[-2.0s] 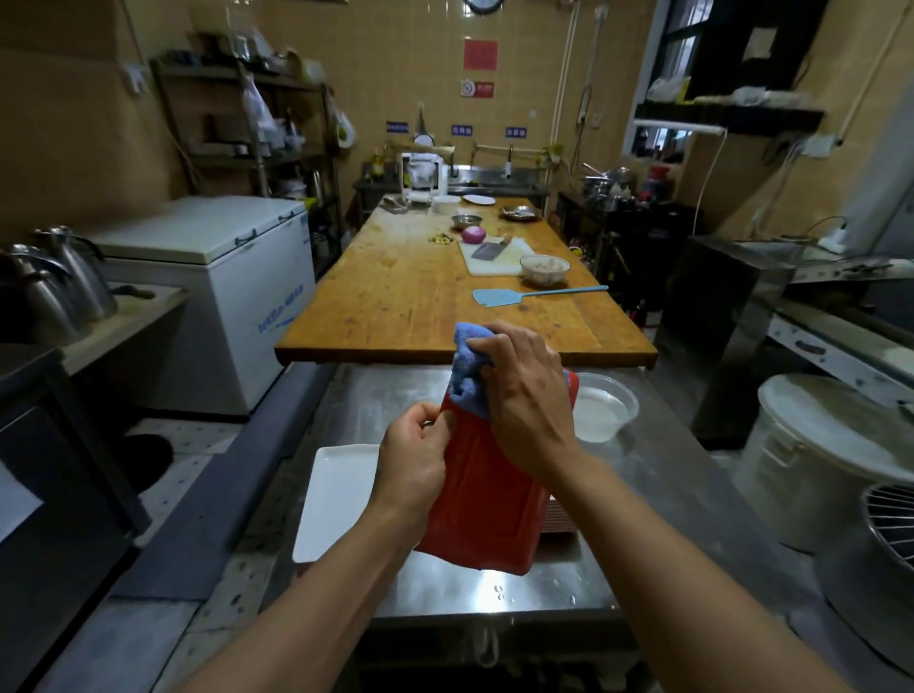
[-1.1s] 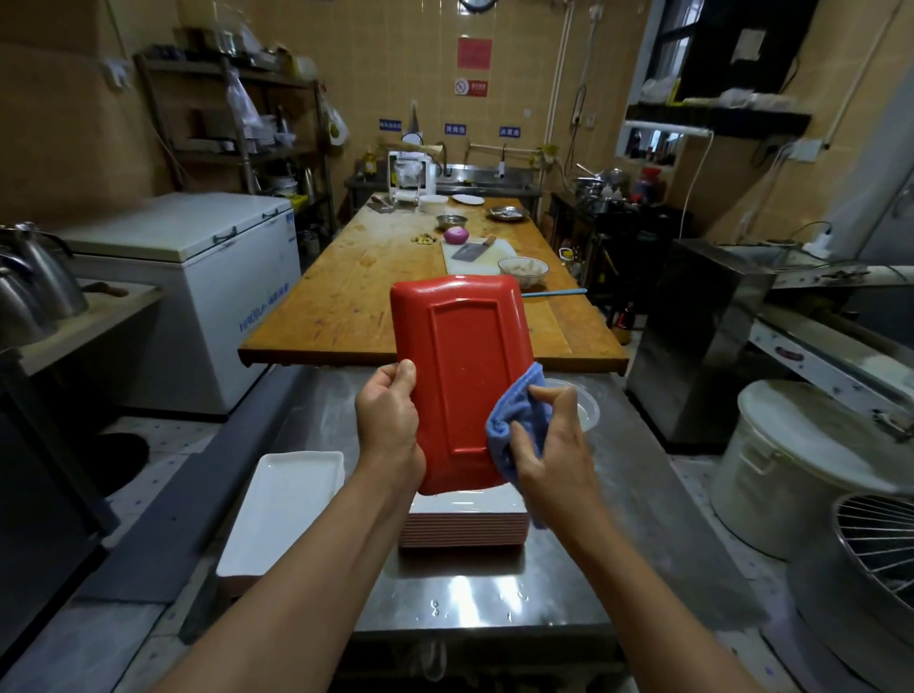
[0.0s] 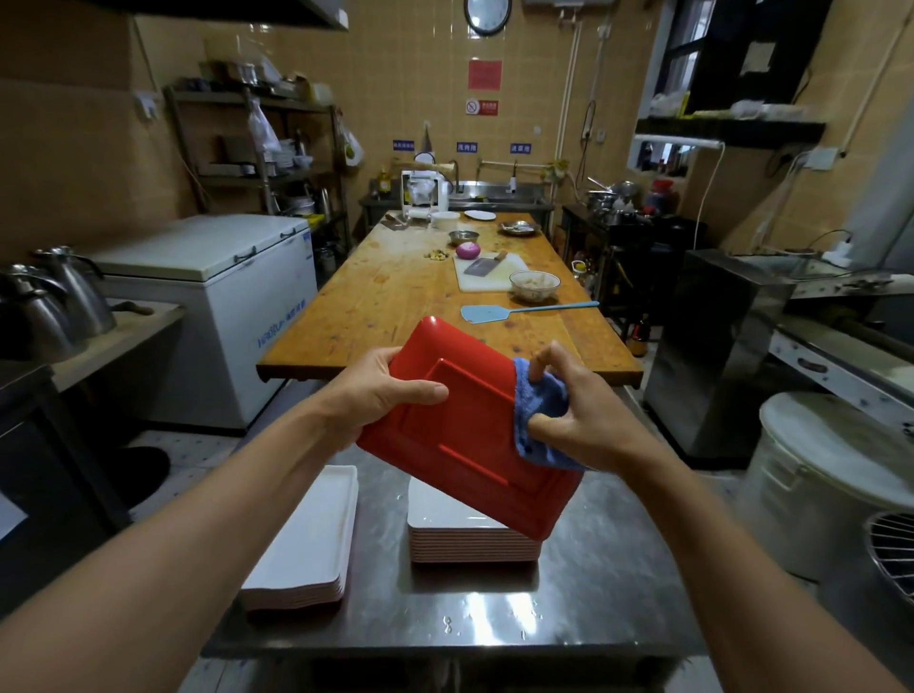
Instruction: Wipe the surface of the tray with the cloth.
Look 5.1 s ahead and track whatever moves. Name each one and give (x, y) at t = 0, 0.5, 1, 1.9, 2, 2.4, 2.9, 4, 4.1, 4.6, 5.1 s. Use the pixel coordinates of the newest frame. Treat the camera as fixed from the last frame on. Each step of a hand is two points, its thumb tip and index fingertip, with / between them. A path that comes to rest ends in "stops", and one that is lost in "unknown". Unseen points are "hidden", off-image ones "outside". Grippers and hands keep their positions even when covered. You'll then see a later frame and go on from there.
blue cloth: (537, 414) (532, 389) (531, 416) (456, 403) (469, 402) (471, 456) (388, 474) (408, 513) (410, 512) (427, 496) (427, 457)
red and white rectangular tray: (471, 426) (458, 420) (457, 409) (410, 419) (400, 420) (362, 451) (291, 490) (294, 540) (292, 536) (300, 522) (299, 522)
left hand: (451, 397)/(453, 373) (413, 399)/(418, 377) (422, 393)/(421, 395) (373, 388)/(384, 411) (362, 390)/(370, 410) (306, 425)/(309, 444) (298, 495)/(292, 481) (262, 631)/(274, 612) (273, 627)/(280, 602) (335, 574)/(301, 559) (413, 493)/(394, 480)
right hand: (524, 417)/(528, 379) (539, 400)/(530, 367) (535, 444)/(524, 402) (459, 421)/(456, 374) (472, 418)/(474, 376) (481, 448)/(459, 432) (399, 460)/(383, 450) (418, 500)/(405, 484) (422, 498)/(409, 483) (440, 489)/(427, 497) (436, 461)/(433, 448)

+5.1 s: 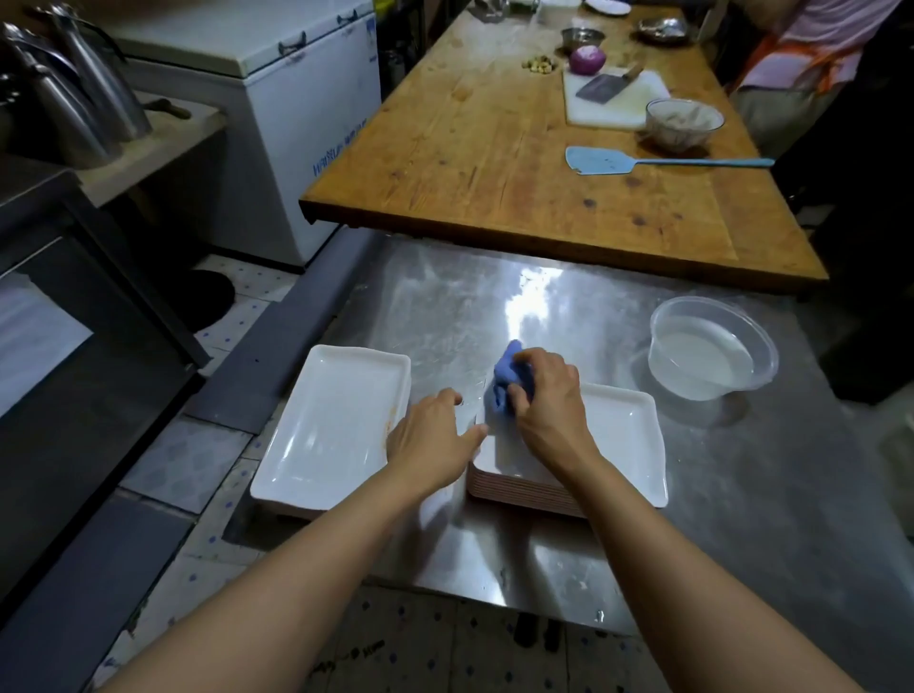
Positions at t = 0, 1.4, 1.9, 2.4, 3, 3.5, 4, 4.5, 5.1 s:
blue cloth: (508, 374) (575, 462) (508, 391) (514, 457) (669, 469) (692, 487) (743, 497) (692, 413) (565, 331)
red and white rectangular tray: (588, 433) (588, 433) (588, 433) (588, 433) (588, 433) (592, 443) (632, 473) (504, 551) outside
left hand: (483, 419)/(457, 392) (476, 431)/(476, 418) (479, 426)/(478, 416) (474, 422)/(474, 416) (502, 429)/(482, 398) (565, 473)/(554, 473) (597, 448)/(578, 447) (449, 425)/(448, 457) (414, 439)/(428, 488)
right hand: (520, 383)/(518, 363) (597, 499)/(570, 476) (515, 418)/(504, 393) (529, 481)/(505, 458) (701, 497)/(681, 482) (728, 504)/(706, 478) (772, 508)/(758, 468) (719, 471)/(707, 382) (602, 368)/(601, 325)

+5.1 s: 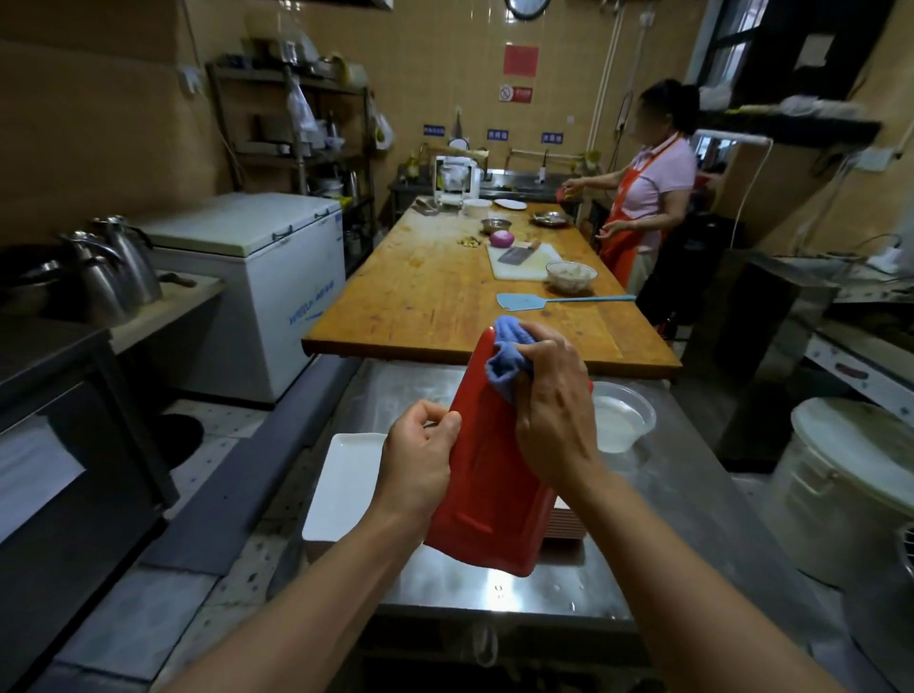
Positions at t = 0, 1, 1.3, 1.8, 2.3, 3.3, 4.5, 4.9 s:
blue cloth: (507, 356) (623, 430) (631, 417) (645, 396) (626, 367) (542, 392) (499, 413) (480, 443)
red and white rectangular tray: (493, 464) (566, 375) (561, 377) (567, 390) (558, 388) (544, 377) (379, 408) (360, 464)
left hand: (454, 406)/(462, 425) (508, 363)/(522, 369) (532, 342)/(471, 292) (562, 364)/(552, 333) (535, 364)/(522, 344) (519, 354)/(508, 361) (380, 423)/(370, 416) (332, 519)/(338, 513)
right hand: (522, 367)/(519, 353) (605, 418)/(639, 392) (613, 423)/(641, 383) (631, 407)/(643, 361) (629, 380)/(629, 352) (548, 435)/(540, 375) (508, 416)/(494, 401) (487, 443)/(475, 430)

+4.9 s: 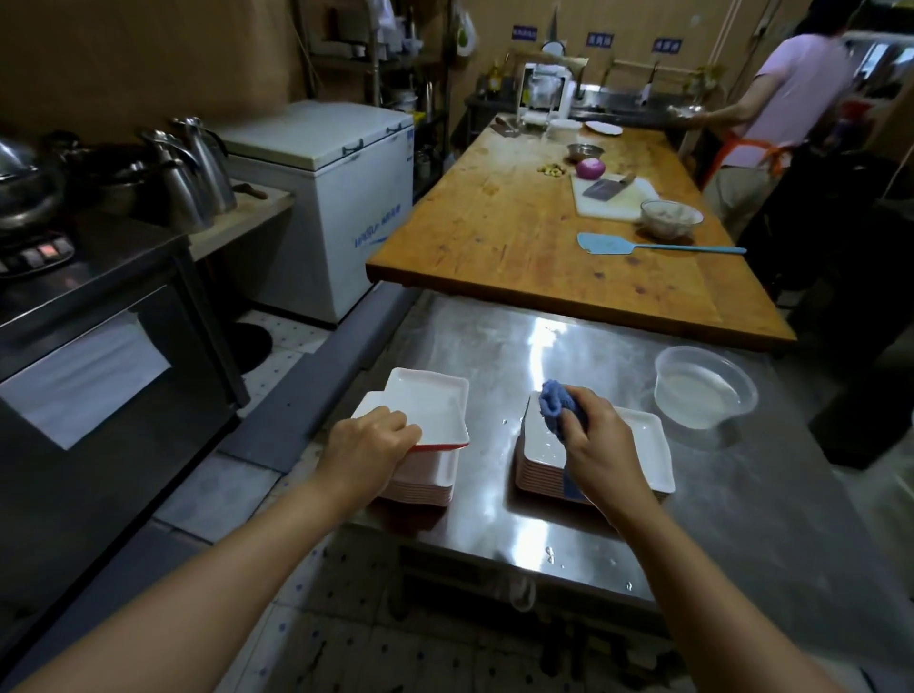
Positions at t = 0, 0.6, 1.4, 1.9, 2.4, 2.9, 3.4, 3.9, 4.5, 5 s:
blue cloth: (556, 406) (549, 421) (571, 435) (554, 396) (558, 407) (635, 428) (589, 459) (546, 422) (631, 444) (644, 462)
red and white rectangular tray: (418, 407) (403, 452) (416, 422) stops
left hand: (386, 461)/(393, 457) (372, 502)/(378, 502) (434, 470)/(404, 457) (519, 419)/(505, 402) (521, 439)/(517, 424) (516, 439)/(516, 429) (520, 441)/(523, 431) (522, 438)/(520, 430) (516, 438)/(519, 428) (524, 437)/(513, 424)
right hand: (564, 407)/(551, 390) (555, 421)/(540, 408) (579, 436)/(568, 418) (559, 415)/(550, 394) (564, 417)/(555, 406) (642, 442)/(635, 436) (605, 489)/(581, 473) (551, 444)/(537, 421) (642, 460)/(631, 449) (665, 481)/(642, 479)

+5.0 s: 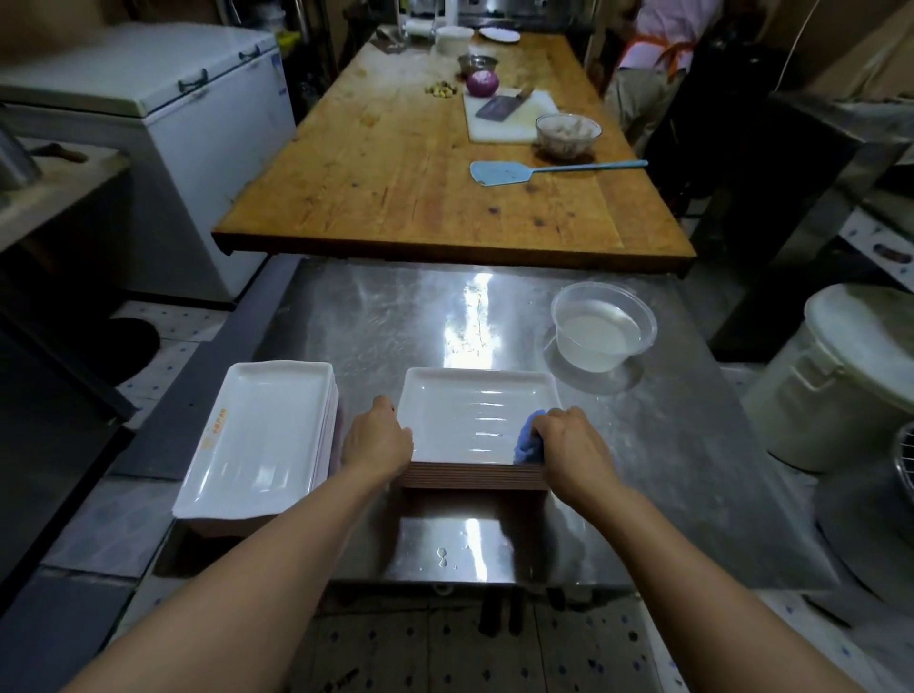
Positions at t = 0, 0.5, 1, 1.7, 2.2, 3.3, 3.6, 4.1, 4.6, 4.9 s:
blue cloth: (530, 437) (536, 415) (558, 412) (579, 382) (386, 324) (542, 326) (585, 404) (599, 407) (520, 319) (592, 346)
red and white rectangular tray: (477, 416) (477, 416) (481, 416) (458, 400) (333, 498) (454, 335) (487, 332) (473, 419) (467, 418) (443, 394)
left hand: (401, 425)/(390, 411) (471, 451)/(468, 441) (455, 441)/(461, 447) (407, 375)/(407, 382) (302, 405)/(316, 424) (360, 330)/(382, 329) (393, 343)/(412, 340) (434, 328)/(399, 260) (421, 352)/(409, 317) (372, 341)/(367, 307)
right hand: (553, 456)/(528, 457) (544, 424)/(540, 431) (574, 431)/(562, 438) (601, 390)/(588, 369) (414, 362)/(398, 299) (538, 333)/(567, 297) (554, 379)/(613, 344) (571, 440)/(605, 363) (498, 353)/(528, 284) (566, 353)/(591, 306)

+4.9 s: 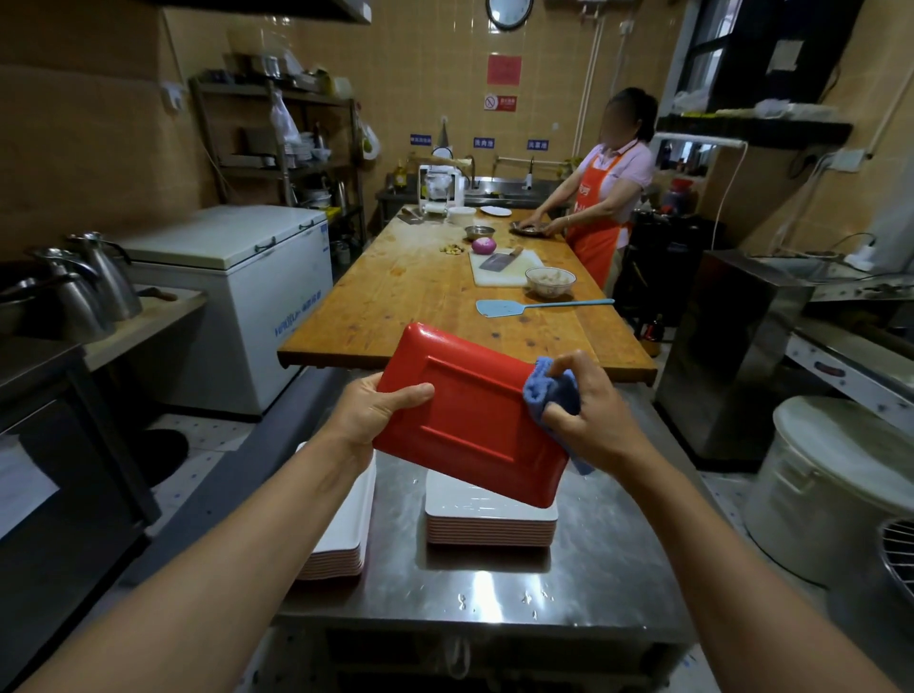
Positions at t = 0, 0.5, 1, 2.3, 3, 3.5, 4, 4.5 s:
blue cloth: (550, 396) (548, 398) (453, 407) (421, 440) (415, 469) (433, 479) (461, 460) (437, 461)
red and white rectangular tray: (474, 414) (479, 396) (468, 402) (322, 449) (308, 496) (316, 496) (324, 487) (324, 487)
left hand: (437, 391)/(431, 378) (449, 384)/(440, 389) (434, 381)/(444, 403) (325, 468)/(314, 455) (267, 562)/(273, 562) (297, 584)/(287, 556) (379, 493)/(356, 488) (433, 496)/(422, 480)
right hand: (538, 401)/(547, 374) (539, 439)/(537, 405) (447, 454)/(440, 410) (430, 434)/(420, 427) (425, 462)/(416, 455) (441, 474)/(432, 466) (468, 462)/(455, 457) (448, 469)/(441, 461)

